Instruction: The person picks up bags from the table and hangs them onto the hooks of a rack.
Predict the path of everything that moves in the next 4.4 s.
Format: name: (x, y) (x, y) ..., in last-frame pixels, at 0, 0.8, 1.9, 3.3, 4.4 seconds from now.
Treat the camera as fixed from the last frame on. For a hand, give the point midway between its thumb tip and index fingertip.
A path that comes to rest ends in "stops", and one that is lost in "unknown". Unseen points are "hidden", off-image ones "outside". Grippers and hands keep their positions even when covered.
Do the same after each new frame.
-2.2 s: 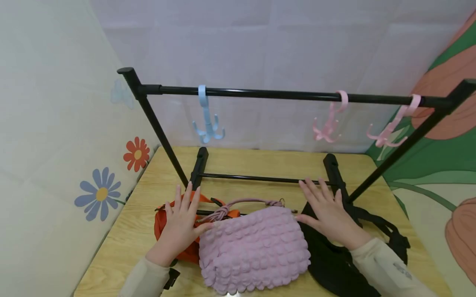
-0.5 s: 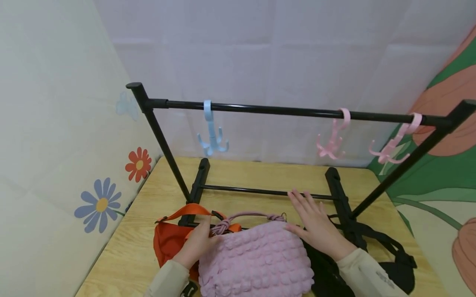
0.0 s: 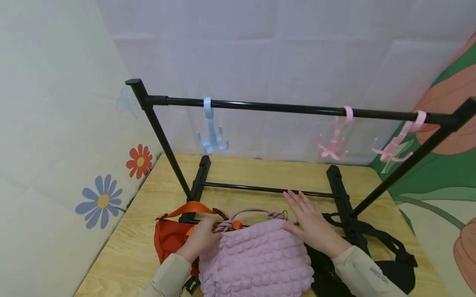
pink quilted handbag: (256, 259) (256, 261) (258, 260) (247, 246) (244, 226)
left hand: (225, 234) (220, 227) (233, 224) (209, 208) (198, 197)
right hand: (285, 210) (281, 211) (281, 212) (288, 197) (283, 179)

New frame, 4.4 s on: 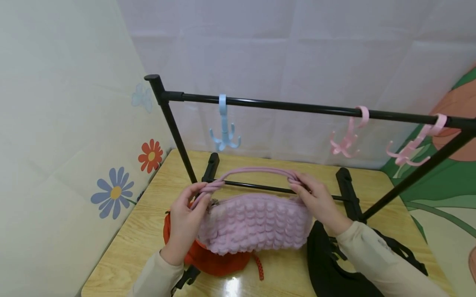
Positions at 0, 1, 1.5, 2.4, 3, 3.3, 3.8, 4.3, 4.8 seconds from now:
pink quilted handbag: (254, 223) (250, 214) (247, 210) (243, 205) (240, 204) (240, 202) (239, 200) stops
left hand: (210, 192) (203, 185) (200, 181) (196, 175) (195, 171) (194, 168) (193, 165) (195, 162) (194, 159)
right hand: (294, 179) (287, 167) (284, 161) (278, 153) (274, 150) (273, 149) (270, 146) (266, 143) (264, 140)

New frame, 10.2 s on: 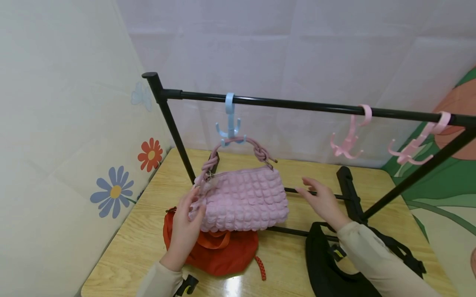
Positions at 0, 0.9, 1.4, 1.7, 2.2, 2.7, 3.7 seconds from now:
left hand: (203, 198) (214, 199) (219, 201) (220, 201) (222, 202) (224, 201) (231, 204)
right hand: (303, 183) (314, 189) (320, 194) (322, 197) (325, 202) (327, 206) (332, 216)

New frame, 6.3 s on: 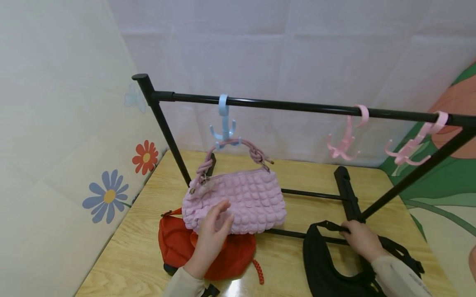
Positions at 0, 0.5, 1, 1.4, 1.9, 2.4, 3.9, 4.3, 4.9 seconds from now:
black shoulder bag: (333, 282) (334, 283) (334, 286) (332, 285) (326, 277) (318, 266) (298, 248) (300, 248) (295, 251)
left hand: (233, 210) (237, 213) (241, 215) (245, 217) (251, 218) (259, 218) (284, 220) (295, 222) (301, 218)

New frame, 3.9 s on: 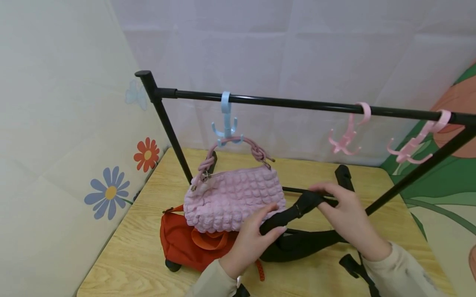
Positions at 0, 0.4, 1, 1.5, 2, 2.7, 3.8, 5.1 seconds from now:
black shoulder bag: (300, 244) (301, 244) (296, 246) (291, 249) (292, 251) (294, 254) (301, 254) (303, 244)
left hand: (285, 217) (296, 219) (302, 215) (291, 208) (292, 208) (287, 203) (279, 200) (280, 200)
right hand: (316, 195) (312, 199) (308, 197) (317, 204) (328, 213) (340, 231) (360, 222) (365, 212)

